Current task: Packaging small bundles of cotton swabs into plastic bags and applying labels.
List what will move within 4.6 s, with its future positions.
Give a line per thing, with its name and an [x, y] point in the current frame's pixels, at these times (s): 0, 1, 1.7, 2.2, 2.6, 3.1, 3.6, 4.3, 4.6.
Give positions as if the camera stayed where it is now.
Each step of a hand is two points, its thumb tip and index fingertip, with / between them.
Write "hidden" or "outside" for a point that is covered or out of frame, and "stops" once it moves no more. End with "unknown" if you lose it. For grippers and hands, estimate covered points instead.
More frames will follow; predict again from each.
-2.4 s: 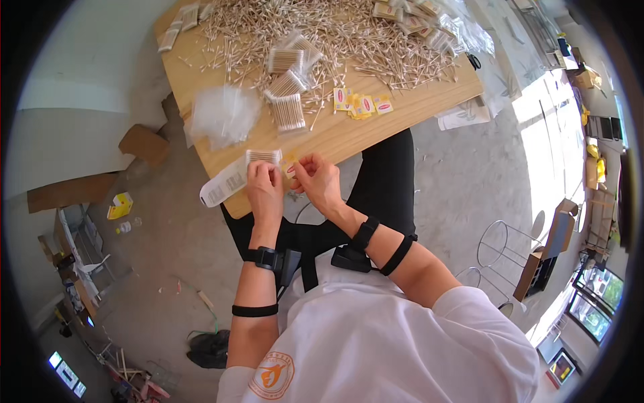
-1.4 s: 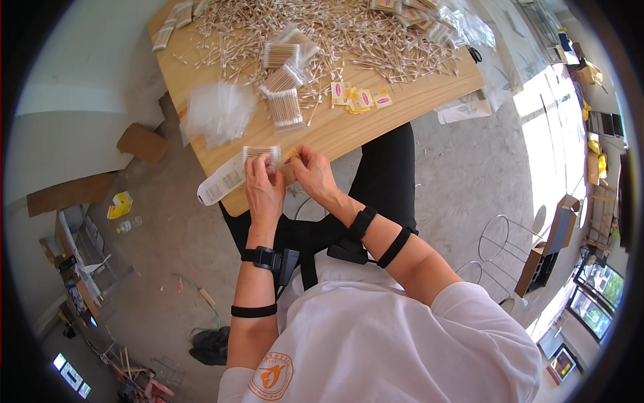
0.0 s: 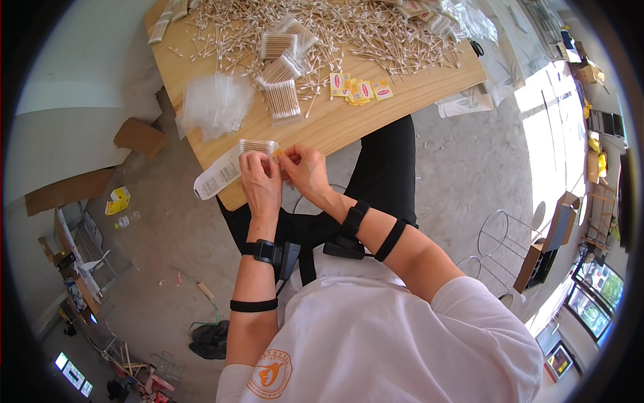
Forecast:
clear bag of cotton swabs: [258, 151] [254, 151] [257, 151] [258, 152] [258, 150] [257, 152] [258, 152] [257, 152] [269, 170]
small yellow label: [279, 154] [268, 157] [266, 152] [268, 153] [268, 150] [264, 153] [260, 154] [255, 154] [272, 175]
left hand: [273, 159]/[266, 159] [267, 166]/[264, 165] [272, 163]/[269, 162] [249, 164]/[239, 145] [263, 163]/[254, 141] [265, 165]/[245, 141] [265, 166]/[246, 141] [264, 167]/[233, 139] [272, 165]/[270, 145]
right hand: [281, 156]/[282, 158] [275, 161]/[274, 162] [279, 156]/[279, 151] [283, 149]/[291, 146] [283, 149]/[289, 145] [280, 147]/[284, 147] [274, 152]/[279, 154] [274, 153]/[282, 149] [280, 160]/[273, 148]

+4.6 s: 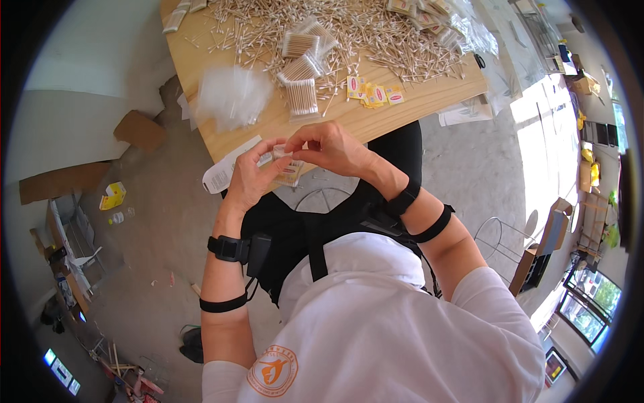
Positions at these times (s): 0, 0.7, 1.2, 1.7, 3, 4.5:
clear bag of cotton swabs: [285, 166] [306, 198] [313, 203] [316, 195] [296, 167] hidden
small yellow label: [288, 171] [307, 202] hidden hidden [303, 178] hidden
left hand: [289, 161]/[286, 142] [287, 186]/[291, 178] [301, 195]/[299, 190] [306, 194]/[297, 188] [297, 164]/[295, 146] [289, 144]/[287, 141]
right hand: [298, 156]/[291, 144] [319, 179]/[321, 173] [331, 192]/[334, 183] [336, 183]/[338, 178] [312, 165]/[314, 154] [310, 145]/[302, 141]

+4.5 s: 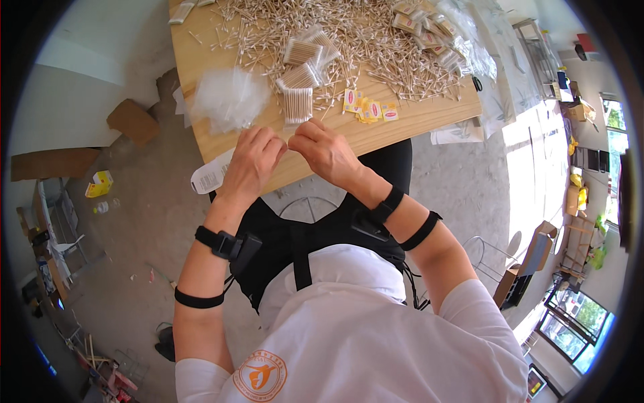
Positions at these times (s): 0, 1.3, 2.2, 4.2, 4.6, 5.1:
clear bag of cotton swabs: hidden [337, 262] [288, 177] hidden hidden hidden
clear bag of cotton swabs: [297, 105] [297, 105] [297, 105] [280, 129] [283, 137] [278, 149]
left hand: [282, 151]/[280, 148] [355, 289]/[337, 270] [265, 189]/[259, 158] [282, 172]/[281, 137] [291, 161]/[279, 109] [283, 171]/[281, 159]
right hand: [302, 153]/[295, 149] [325, 215]/[305, 198] [336, 180]/[333, 170] [343, 99]/[349, 93] [355, 107]/[361, 98] [295, 153]/[300, 155]

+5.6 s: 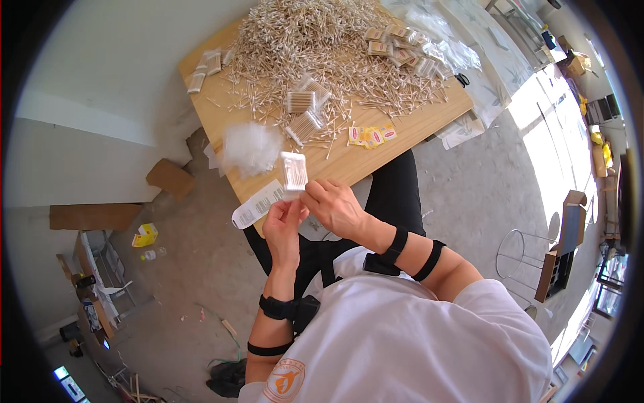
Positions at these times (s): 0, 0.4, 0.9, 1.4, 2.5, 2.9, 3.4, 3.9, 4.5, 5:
clear bag of cotton swabs: [294, 171] [281, 186] [293, 190] [299, 187] [286, 195] [292, 181] stops
small yellow label: hidden hidden hidden hidden hidden hidden hidden [360, 160] [335, 177] [315, 190]
left hand: [295, 201]/[296, 200] [284, 217]/[285, 207] [284, 217]/[281, 206] [291, 204]/[278, 186] [299, 199]/[293, 201] [304, 189]/[300, 185] [303, 188]/[302, 187] [302, 188]/[301, 188] [304, 187]/[303, 186] [299, 188]/[296, 189]
right hand: [310, 209]/[311, 201] [316, 229]/[302, 214] [313, 196]/[312, 189] [329, 184]/[324, 187] [305, 196]/[310, 198] [309, 187]/[311, 187] [357, 139]/[364, 127] [362, 159]/[370, 155] [349, 165]/[354, 159] [314, 190]/[319, 194]

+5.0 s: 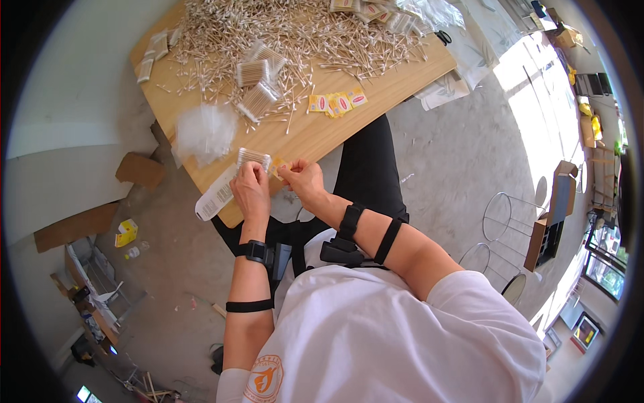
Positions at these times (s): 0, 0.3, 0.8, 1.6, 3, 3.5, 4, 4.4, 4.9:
small yellow label: [280, 168] [273, 167] [267, 165] [267, 167] [268, 166] [267, 164] [261, 165] [257, 163] [253, 164]
left hand: [261, 168]/[259, 169] [263, 168]/[260, 170] [263, 170]/[261, 170] [262, 168]/[258, 169] [244, 175]/[231, 158] [248, 172]/[238, 158] [248, 172]/[238, 158] [248, 174]/[238, 157] [247, 175]/[233, 157]
right hand: [279, 168]/[285, 171] [272, 170]/[278, 173] [267, 171]/[273, 173] [269, 170]/[270, 172] [277, 163]/[280, 155] [275, 162]/[280, 155] [272, 155]/[280, 148] [278, 150]/[279, 150] [272, 149]/[274, 151]

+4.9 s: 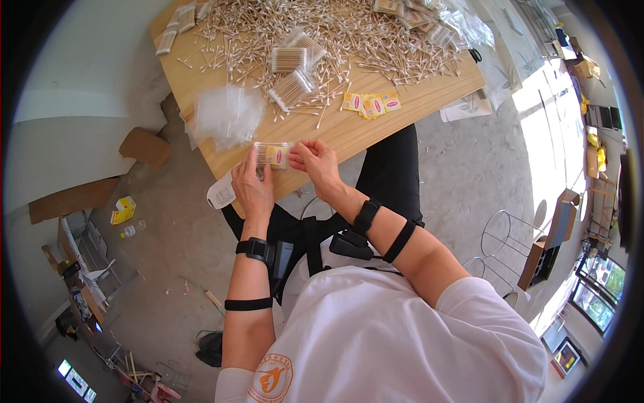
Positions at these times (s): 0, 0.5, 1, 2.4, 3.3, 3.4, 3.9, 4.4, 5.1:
clear bag of cotton swabs: [271, 155] [272, 156] [272, 156] [303, 178] [316, 201] [312, 193] [415, 24] [407, 25] [407, 25]
small yellow label: [275, 155] [274, 156] [272, 157] [304, 182] [317, 206] [344, 154] [413, 25] [407, 26] [407, 26]
clear bag of cotton swabs: [289, 59] [289, 59] [289, 59] [289, 59] [289, 59] [289, 59] [289, 59] [290, 60] [288, 168]
left hand: [267, 166]/[254, 145] [268, 166]/[254, 146] [274, 171]/[255, 147] [280, 174]/[283, 163] [295, 201]/[293, 198] [294, 197]/[291, 190] [297, 192]/[300, 183] [308, 175]/[310, 169] [279, 165]/[261, 154]
right hand: [297, 142]/[298, 144] [298, 140]/[296, 145] [293, 140]/[292, 147] [310, 166]/[310, 157] [332, 196]/[328, 188] [327, 186]/[327, 179] [436, 25]/[433, 28] [312, 55]/[318, 58] [309, 158]/[308, 159]

